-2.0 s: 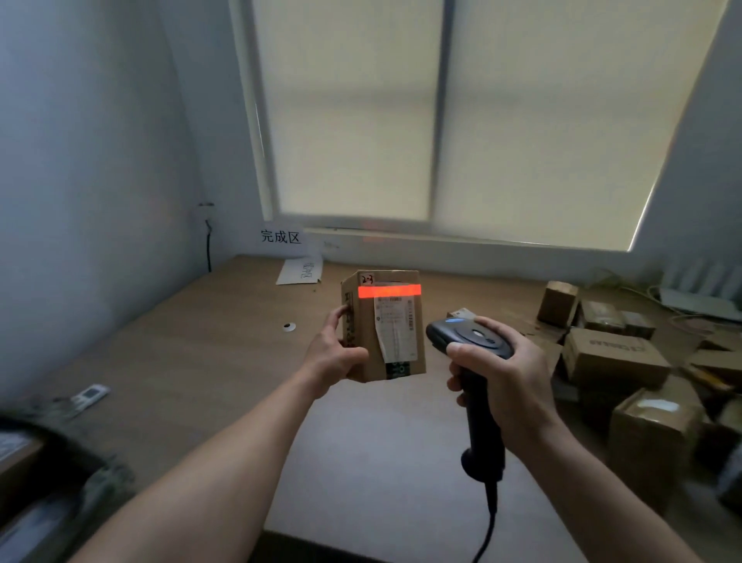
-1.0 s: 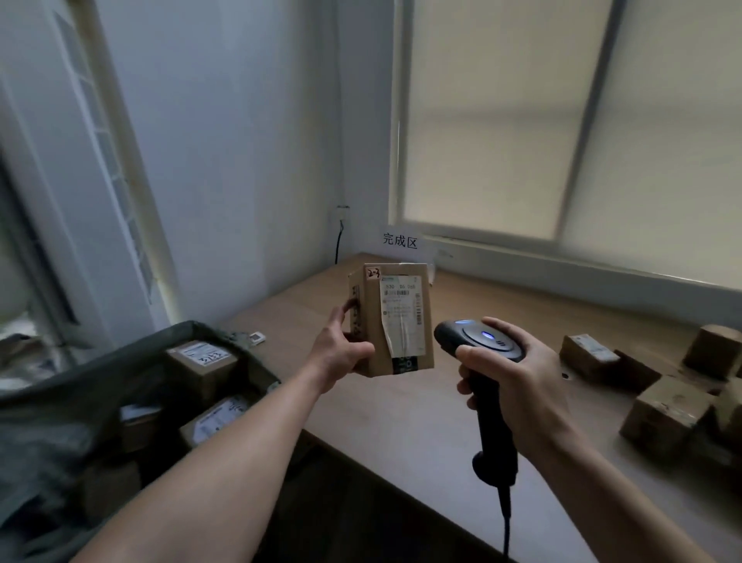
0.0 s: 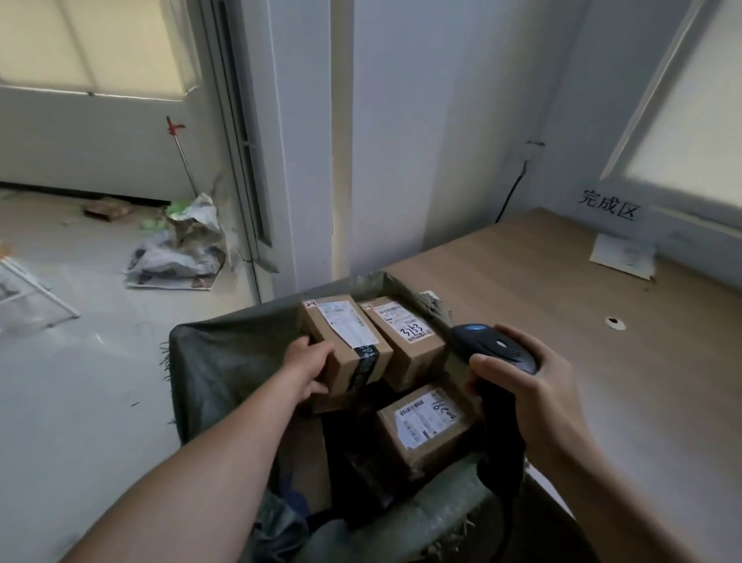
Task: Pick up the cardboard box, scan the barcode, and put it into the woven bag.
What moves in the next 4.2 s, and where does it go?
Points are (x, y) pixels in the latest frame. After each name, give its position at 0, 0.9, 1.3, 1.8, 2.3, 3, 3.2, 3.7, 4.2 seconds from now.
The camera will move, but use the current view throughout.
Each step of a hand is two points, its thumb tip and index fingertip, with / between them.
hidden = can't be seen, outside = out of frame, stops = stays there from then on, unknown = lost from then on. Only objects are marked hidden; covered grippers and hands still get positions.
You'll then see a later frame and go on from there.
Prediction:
black handheld barcode scanner: (499, 395) (697, 461) outside hidden hidden hidden hidden hidden hidden
cardboard box with black tape: (345, 342) (355, 355) stops
left hand: (333, 349)/(329, 341) (424, 332)/(411, 319) outside outside outside outside outside outside outside
right hand: (470, 368)/(484, 328) (678, 432)/(670, 367) outside unknown

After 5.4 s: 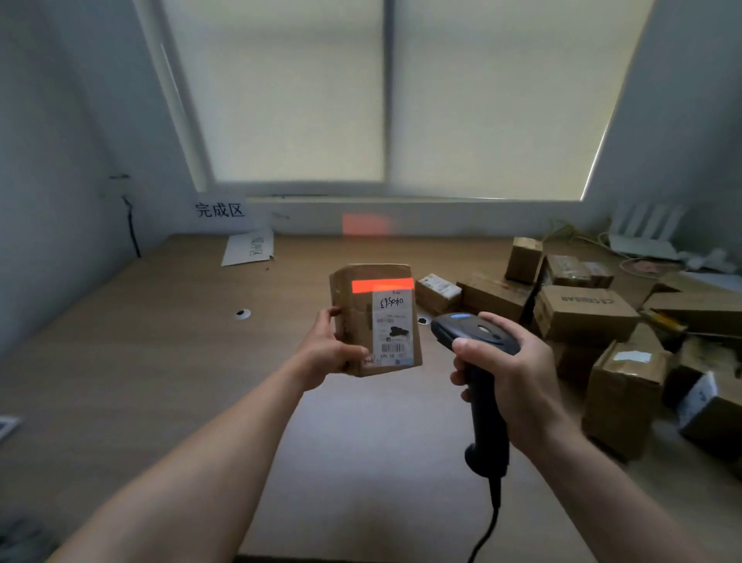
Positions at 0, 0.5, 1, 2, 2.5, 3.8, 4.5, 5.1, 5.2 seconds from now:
black handheld barcode scanner: (482, 378) (484, 381) (505, 419) (145, 486) outside outside (130, 522) (631, 390) (647, 378)
cardboard box with scribbled label: (376, 319) (349, 282) (324, 286) outside outside outside outside hidden hidden
left hand: (365, 357)/(346, 314) (340, 327)/(315, 279) (318, 332)/(283, 283) (56, 382)/(25, 333) outside outside outside (419, 329)/(394, 311) (442, 322)/(417, 304)
right hand: (451, 344)/(474, 309) (449, 352)/(453, 309) (464, 394)/(464, 328) (48, 491)/(154, 354) outside outside (64, 520)/(113, 431) (598, 350)/(611, 310) (621, 340)/(631, 303)

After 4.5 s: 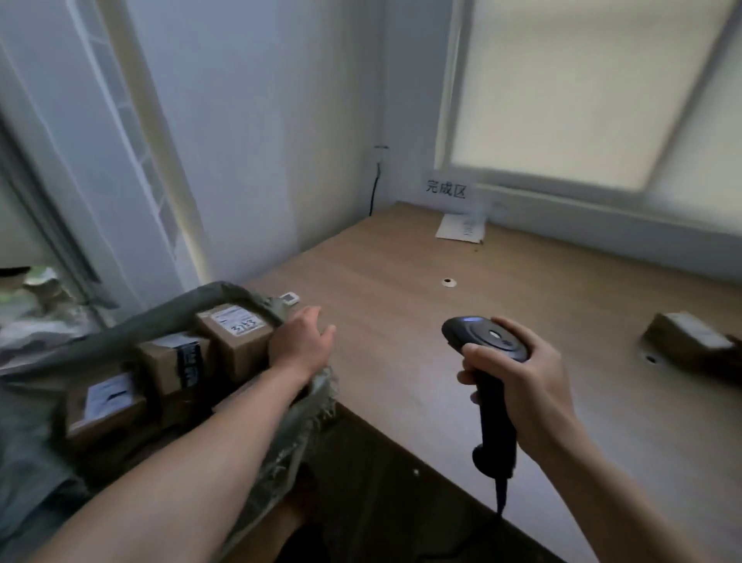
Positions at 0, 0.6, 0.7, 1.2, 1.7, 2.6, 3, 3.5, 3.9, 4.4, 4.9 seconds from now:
black handheld barcode scanner: (490, 382) outside outside outside outside outside outside outside outside outside outside
small cardboard box with white label: (689, 341) (689, 341) (689, 341) (689, 341) (711, 336) (712, 467) (659, 495) (643, 491) (671, 430) (644, 316) (614, 302)
left hand: (330, 325)/(316, 308) outside/(704, 332) outside/(735, 337) outside/(708, 314) (739, 354)/(700, 314) (731, 508)/(705, 442) (659, 510)/(632, 447) (615, 493)/(627, 468) (655, 447)/(651, 396) (637, 347)/(614, 288) (617, 343)/(578, 275)
right hand: (465, 357)/(479, 318) outside outside outside outside outside outside outside outside outside outside

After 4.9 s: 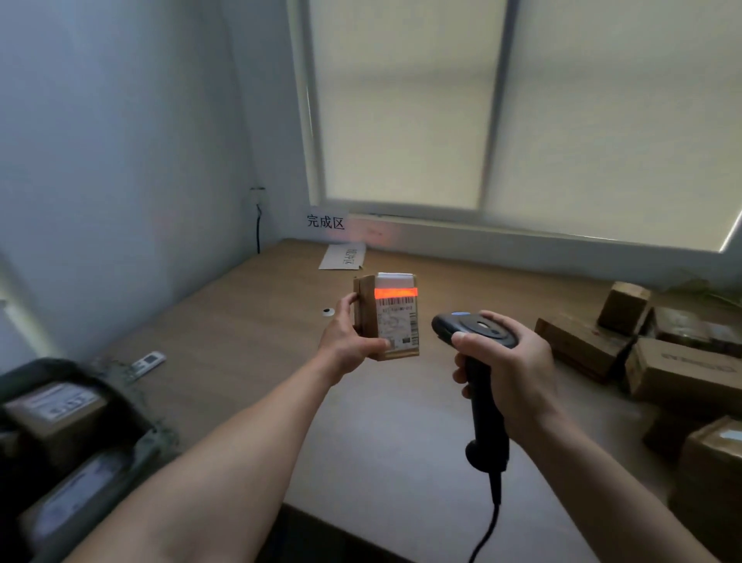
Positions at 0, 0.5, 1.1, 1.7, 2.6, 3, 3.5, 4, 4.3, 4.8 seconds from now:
black handheld barcode scanner: (481, 376) (393, 403) (127, 387) outside outside outside outside (310, 447) (594, 478) outside
small cardboard box with white label: (387, 316) (306, 334) (111, 344) outside outside outside outside outside hidden hidden
left hand: (389, 351)/(361, 297) (312, 367)/(279, 315) (127, 375)/(105, 331) outside outside outside outside (240, 422)/(227, 393) (425, 410)/(404, 384) (639, 423)/(608, 389)
right hand: (450, 339)/(465, 316) (361, 370)/(377, 335) (82, 369)/(134, 320) outside outside outside outside (268, 428)/(309, 367) (556, 440)/(574, 374) outside

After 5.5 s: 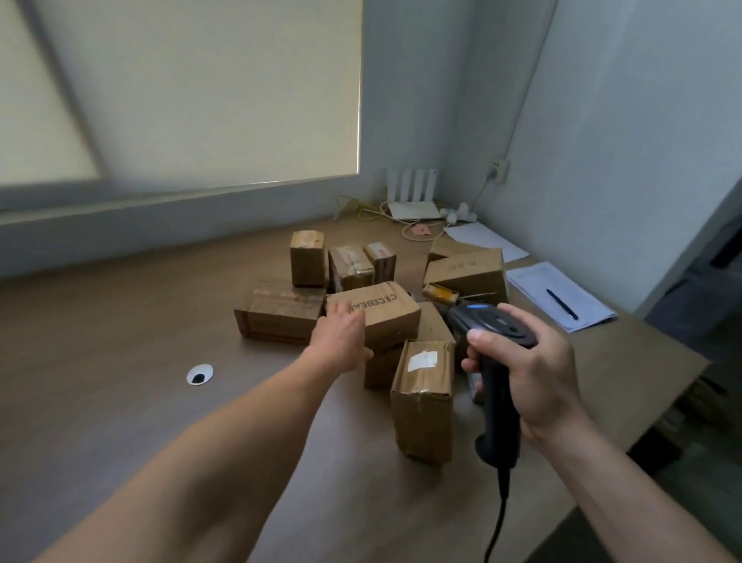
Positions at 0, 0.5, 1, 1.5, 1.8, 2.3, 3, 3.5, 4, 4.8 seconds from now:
black handheld barcode scanner: (496, 369) (468, 328) (458, 337) (405, 461) (372, 539) outside outside hidden hidden hidden
CECEBEAR cardboard box: (373, 316) (379, 316) (360, 321) (256, 562) outside outside outside hidden hidden hidden
left hand: (369, 351)/(362, 314) (363, 338)/(359, 296) (357, 342)/(333, 307) (245, 562)/outside outside outside outside unknown
right hand: (474, 328)/(484, 310) (450, 295)/(463, 280) (437, 303)/(449, 281) (364, 429)/(381, 370) (322, 519)/(341, 432) outside/(281, 462) outside unknown

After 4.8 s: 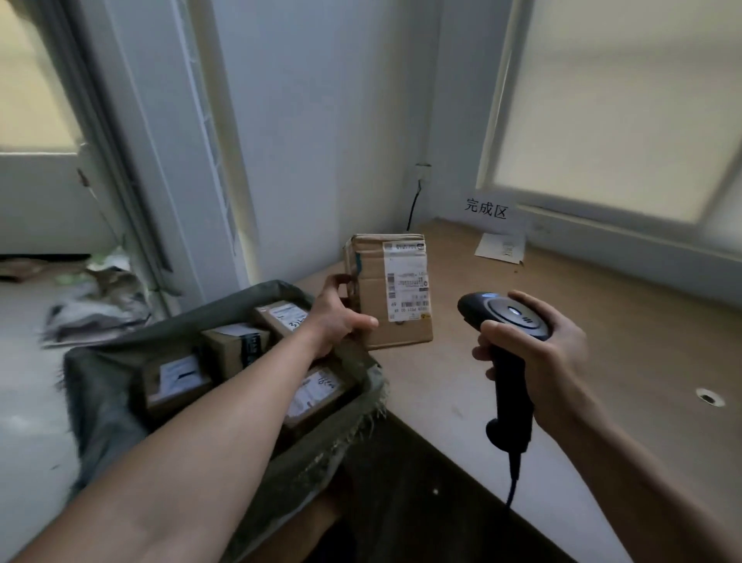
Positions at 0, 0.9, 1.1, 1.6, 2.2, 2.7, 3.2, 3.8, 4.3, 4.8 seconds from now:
black handheld barcode scanner: (510, 359) (248, 372) (239, 373) (259, 372) (268, 378) (375, 380) outside hidden hidden outside
CECEBEAR cardboard box: (390, 290) (94, 442) (105, 447) (131, 464) (136, 451) (136, 451) hidden hidden hidden hidden
left hand: (378, 321)/(354, 280) (119, 473)/(109, 462) (128, 484)/(128, 469) (133, 501)/(138, 512) (133, 462)/(139, 461) (268, 375)/(265, 375) (668, 434)/(644, 420) outside outside outside
right hand: (482, 334)/(502, 288) (218, 358)/(232, 330) (212, 359)/(224, 334) (232, 358)/(243, 333) (243, 363)/(256, 339) (349, 362)/(362, 334) outside unknown

